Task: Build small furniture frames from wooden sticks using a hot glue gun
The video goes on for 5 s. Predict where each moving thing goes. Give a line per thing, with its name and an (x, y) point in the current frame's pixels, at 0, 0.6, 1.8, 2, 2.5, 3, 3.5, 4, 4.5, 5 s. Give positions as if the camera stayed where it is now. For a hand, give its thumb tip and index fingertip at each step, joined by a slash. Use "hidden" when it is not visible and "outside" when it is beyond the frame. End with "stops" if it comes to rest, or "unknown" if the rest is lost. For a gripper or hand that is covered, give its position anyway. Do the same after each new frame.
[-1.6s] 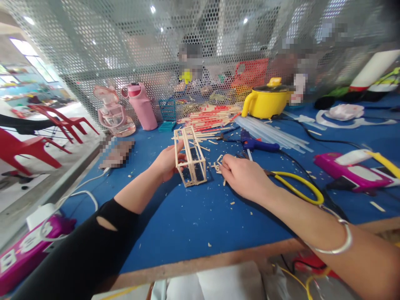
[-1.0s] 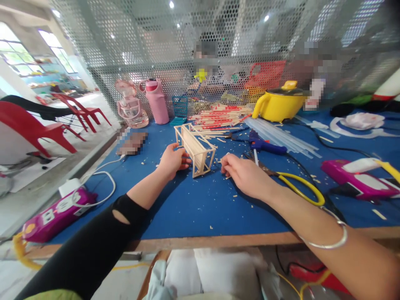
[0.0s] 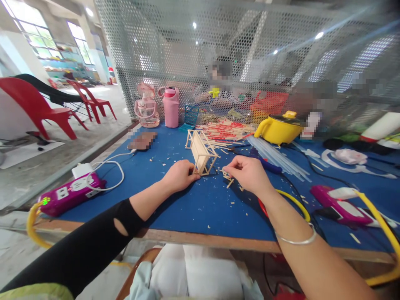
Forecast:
left hand: (201, 177)/(195, 179) (182, 165)/(181, 164) (227, 201)/(220, 189) (232, 206)/(223, 206) (218, 213)/(217, 223) (197, 183)/(190, 173) (197, 175)/(194, 174) (196, 173)/(194, 176) stops
right hand: (224, 167)/(230, 172) (225, 186)/(220, 179) (231, 191)/(228, 185) (231, 192)/(226, 185) (222, 175)/(225, 176) (213, 190)/(198, 172) (211, 188)/(197, 169) stops

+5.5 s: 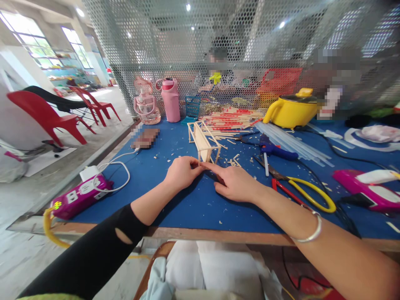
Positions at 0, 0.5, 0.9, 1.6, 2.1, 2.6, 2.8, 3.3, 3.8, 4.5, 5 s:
left hand: (203, 166)/(201, 170) (189, 159)/(187, 158) (187, 164)/(195, 161) (203, 167)/(200, 171) (201, 168)/(200, 172) (201, 167)/(200, 173) (203, 168)/(201, 172) (201, 171)/(198, 173) (198, 136)/(192, 127) (195, 147)/(195, 141) (194, 144)/(195, 145)
right hand: (218, 182)/(202, 163) (219, 181)/(215, 179) (219, 179)/(213, 179) (217, 179)/(202, 161) (217, 180)/(201, 163) (217, 179)/(200, 162) (218, 178)/(202, 164) (220, 155)/(212, 139) (231, 141)/(228, 148) (223, 148)/(222, 153) (220, 150)/(223, 156)

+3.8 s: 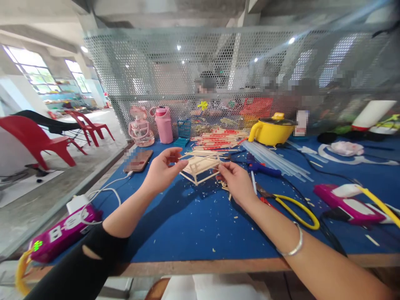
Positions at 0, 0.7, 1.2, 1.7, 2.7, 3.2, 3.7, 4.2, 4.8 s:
left hand: (187, 161)/(182, 151) (185, 170)/(185, 165) (184, 168)/(185, 169) (183, 168)/(183, 166) (186, 171)/(185, 171) (188, 174)/(186, 173) (188, 175)/(186, 173) (186, 172)/(185, 171) (187, 179)/(186, 175)
right hand: (218, 163)/(216, 169) (210, 170)/(211, 175) (208, 173)/(212, 178) (208, 174)/(212, 178) (209, 174)/(212, 179) (208, 171)/(211, 154) (198, 171)/(199, 171) (199, 166)/(200, 144) (204, 176)/(206, 170)

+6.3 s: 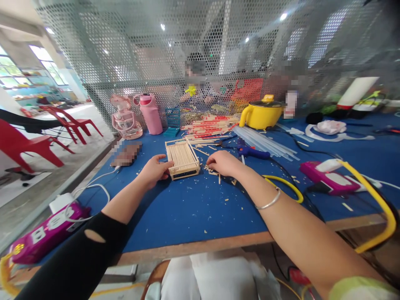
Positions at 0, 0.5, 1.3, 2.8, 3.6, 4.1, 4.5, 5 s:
red and yellow handled scissors: (278, 186) (278, 186) (278, 186) (278, 186) (274, 196) (263, 206) (248, 206) (250, 209)
short wooden stick piece: hidden (213, 160) (208, 178) (214, 176) (210, 177) (214, 176) (216, 184) (216, 183)
left hand: (175, 162)/(168, 156) (167, 159)/(160, 157) (210, 179)/(208, 189) (216, 183)/(212, 183) (210, 182)/(212, 191) (212, 184)/(213, 190) (215, 191)/(215, 199) (216, 188)/(215, 204)
right hand: (205, 166)/(205, 162) (211, 161)/(212, 161) (207, 185)/(208, 179) (219, 179)/(218, 183) (277, 201)/(265, 184) (246, 199)/(259, 211) (229, 195)/(243, 207) (227, 207)/(253, 213)

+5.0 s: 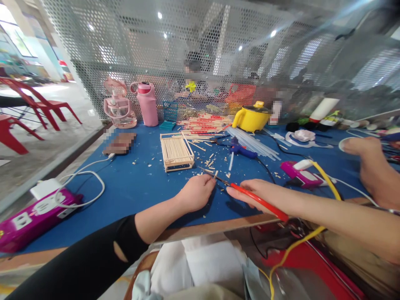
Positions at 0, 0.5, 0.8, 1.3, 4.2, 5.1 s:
red and yellow handled scissors: (247, 195) (240, 198) (240, 199) (246, 195) (247, 197) (234, 191)
short wooden stick piece: (216, 174) (213, 177) (212, 178) (213, 177) (201, 172) (202, 176)
left hand: (215, 179)/(214, 193) (212, 181)/(214, 192) (211, 181)/(213, 194) (213, 180)/(209, 193) (200, 177)/(204, 184) (201, 180)/(204, 183)
right hand: (225, 194)/(246, 200) (238, 209)/(245, 206) (239, 210)/(246, 208) (246, 206)/(249, 205) (228, 200)/(237, 199) (231, 196)/(228, 194)

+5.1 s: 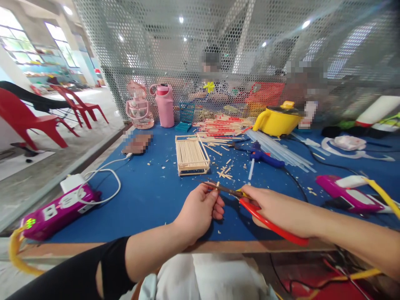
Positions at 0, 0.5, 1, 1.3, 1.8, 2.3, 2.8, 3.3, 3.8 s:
red and yellow handled scissors: (256, 208) (253, 210) (252, 210) (252, 212) (239, 204) (250, 207) (249, 210) (245, 205) (243, 201)
left hand: (216, 189)/(220, 193) (215, 192)/(220, 198) (214, 190)/(220, 196) (218, 196)/(220, 210) unknown
right hand: (251, 213)/(248, 209) (247, 210)/(251, 212) (251, 214)/(251, 216) (251, 218)/(247, 219) (232, 210)/(234, 203) (248, 215)/(247, 212) (244, 217)/(246, 218) unknown

